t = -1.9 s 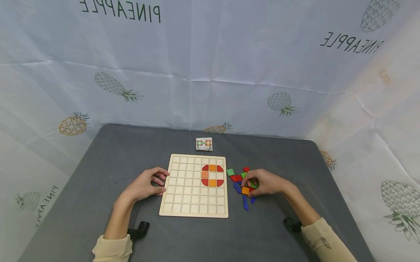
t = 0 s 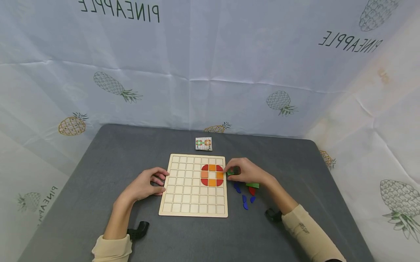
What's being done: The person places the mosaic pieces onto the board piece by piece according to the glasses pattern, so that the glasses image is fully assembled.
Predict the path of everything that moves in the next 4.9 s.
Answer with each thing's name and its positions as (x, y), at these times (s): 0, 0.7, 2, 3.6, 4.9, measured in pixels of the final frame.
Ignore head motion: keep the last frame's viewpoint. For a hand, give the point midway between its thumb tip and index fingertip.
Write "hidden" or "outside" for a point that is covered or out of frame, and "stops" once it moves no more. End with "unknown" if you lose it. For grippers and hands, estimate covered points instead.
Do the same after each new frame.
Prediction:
blue semicircle tile: hidden (240, 183) (237, 183) (218, 191) (218, 191)
right hand: (226, 179) (242, 186) (236, 186) (228, 188) (236, 187)

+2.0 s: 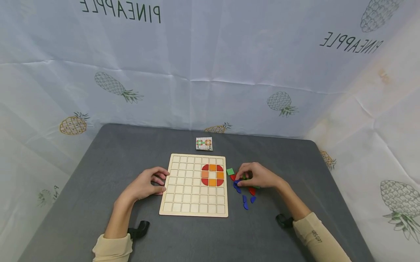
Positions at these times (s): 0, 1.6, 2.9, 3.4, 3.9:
blue semicircle tile: (238, 183) (219, 191) stops
blue semicircle tile: (236, 186) hidden (235, 185) (232, 184) (223, 190)
right hand: (237, 186) (229, 188) (236, 187) (232, 187) (223, 195)

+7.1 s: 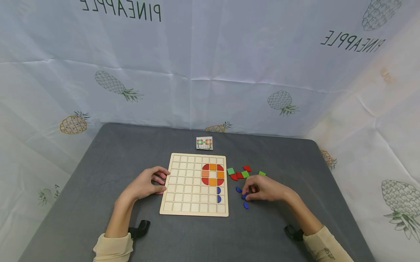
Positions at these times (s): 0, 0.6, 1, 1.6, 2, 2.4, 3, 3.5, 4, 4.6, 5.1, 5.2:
blue semicircle tile: (244, 197) (222, 198) (213, 207) stops
green square tile: (245, 174) (245, 174) (245, 174) (245, 174) (245, 174) (245, 174) (245, 174) (245, 174) (245, 172) (222, 170) (202, 172) (199, 172)
right hand: (245, 200) (223, 203) (213, 211) (215, 211) (222, 200) (234, 187) (246, 178) (247, 176) (247, 175) (223, 174) (202, 175) (200, 175)

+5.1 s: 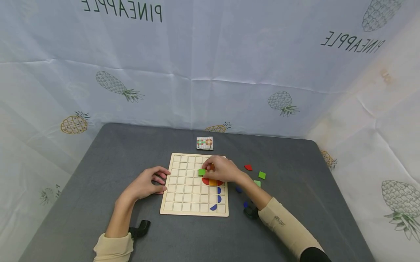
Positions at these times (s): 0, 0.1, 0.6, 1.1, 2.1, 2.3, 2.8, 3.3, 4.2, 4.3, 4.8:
green square tile: (250, 183) (250, 183) (250, 183) (250, 183) (250, 183) (250, 182) (250, 178) (248, 177) (205, 170) (201, 171) (191, 173)
right hand: (202, 175) (200, 175) (197, 176) (203, 172) (245, 181) (249, 184) (251, 182) (250, 180) (205, 173) (201, 174) (190, 176)

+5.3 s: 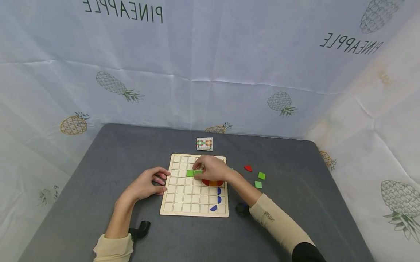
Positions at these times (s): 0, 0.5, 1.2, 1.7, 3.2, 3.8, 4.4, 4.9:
red quarter-circle tile: (248, 168) (248, 168) (249, 168) (248, 168) (205, 162) (192, 165) stops
right hand: (193, 176) (217, 168) (248, 170) (249, 171) (205, 160) (189, 163) (188, 167) (189, 169)

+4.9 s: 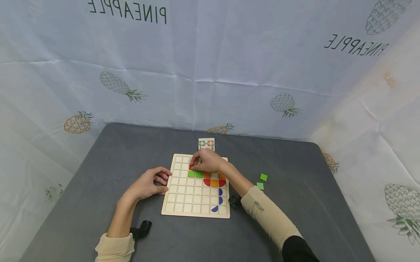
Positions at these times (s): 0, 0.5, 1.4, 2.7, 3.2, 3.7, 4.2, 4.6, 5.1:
green square tile: (264, 177) (264, 177) (264, 177) (244, 168) (211, 163) (187, 165) stops
right hand: (191, 169) (203, 165) (257, 176) (243, 171) (210, 165) (185, 167) (183, 168) (191, 164) (221, 167)

